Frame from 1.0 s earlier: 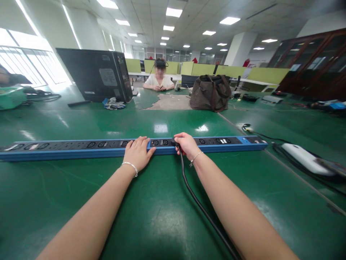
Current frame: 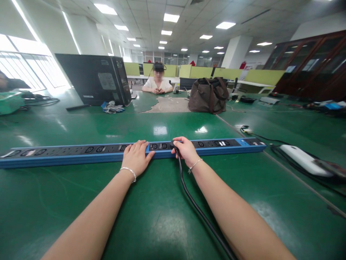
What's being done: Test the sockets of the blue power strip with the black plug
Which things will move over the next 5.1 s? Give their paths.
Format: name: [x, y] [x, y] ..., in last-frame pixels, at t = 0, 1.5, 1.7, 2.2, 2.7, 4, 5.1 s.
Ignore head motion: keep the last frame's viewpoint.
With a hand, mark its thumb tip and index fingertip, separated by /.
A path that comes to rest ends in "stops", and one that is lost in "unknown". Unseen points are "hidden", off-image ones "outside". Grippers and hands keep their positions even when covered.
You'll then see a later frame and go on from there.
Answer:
black plug with power cord: [175, 146] [166, 139] [160, 144] [139, 133] [139, 144] [141, 142] [142, 142]
left hand: [153, 151]/[148, 143] [147, 141]/[147, 143] [155, 140]/[155, 140] [138, 134]/[138, 133] [138, 143]/[138, 145] [144, 143]/[142, 144] [145, 143]/[143, 143]
right hand: [174, 143]/[173, 140] [169, 137]/[167, 133] [162, 142]/[160, 137] [173, 144]/[168, 139] [175, 143]/[170, 142] [176, 143]/[170, 143] [175, 145]/[169, 145]

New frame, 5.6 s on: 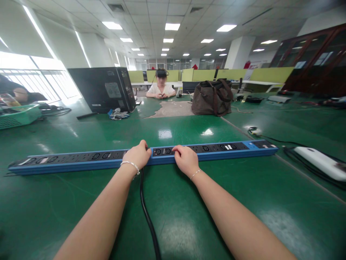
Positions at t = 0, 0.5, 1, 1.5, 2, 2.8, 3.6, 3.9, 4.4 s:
black plug with power cord: [146, 148] [146, 148] [146, 148] [122, 131] [108, 146] [115, 152] stops
left hand: [149, 149]/[146, 149] [149, 149]/[146, 149] [148, 149]/[146, 149] [121, 129]/[119, 129] [108, 144]/[106, 146] [115, 150]/[113, 150] stops

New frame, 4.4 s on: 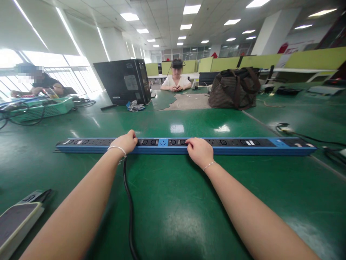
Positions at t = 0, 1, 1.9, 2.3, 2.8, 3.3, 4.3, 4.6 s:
black plug with power cord: [134, 139] [133, 140] [132, 139] [133, 139] [133, 139] [133, 139] [116, 130] [116, 134]
left hand: [136, 138]/[134, 139] [136, 139]/[134, 139] [136, 138]/[134, 139] [136, 138]/[134, 139] [136, 138]/[134, 139] [134, 136]/[132, 138] [112, 129]/[113, 127] [113, 133]/[111, 133]

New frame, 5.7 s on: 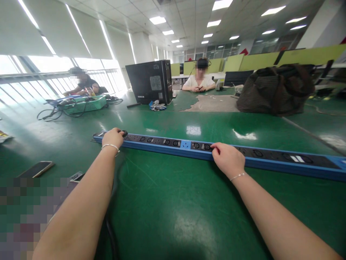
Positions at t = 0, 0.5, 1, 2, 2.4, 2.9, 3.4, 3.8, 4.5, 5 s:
black plug with power cord: [124, 134] [115, 132] [117, 134] [117, 134] stops
left hand: [124, 132]/[122, 132] [113, 131]/[111, 132] [118, 133]/[114, 133] [117, 133]/[113, 134] [120, 134]/[117, 133] [121, 135]/[120, 134] [120, 135]/[119, 134] [122, 135]/[120, 134] stops

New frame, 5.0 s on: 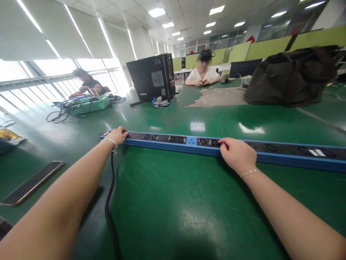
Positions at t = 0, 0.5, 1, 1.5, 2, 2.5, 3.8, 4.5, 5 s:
black plug with power cord: [124, 134] [123, 134] [124, 134] [124, 134] [126, 131] [129, 128] [161, 136] stops

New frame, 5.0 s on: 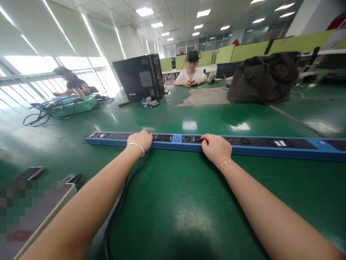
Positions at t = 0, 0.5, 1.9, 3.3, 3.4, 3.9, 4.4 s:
black plug with power cord: [150, 136] [150, 135] hidden [176, 136] stops

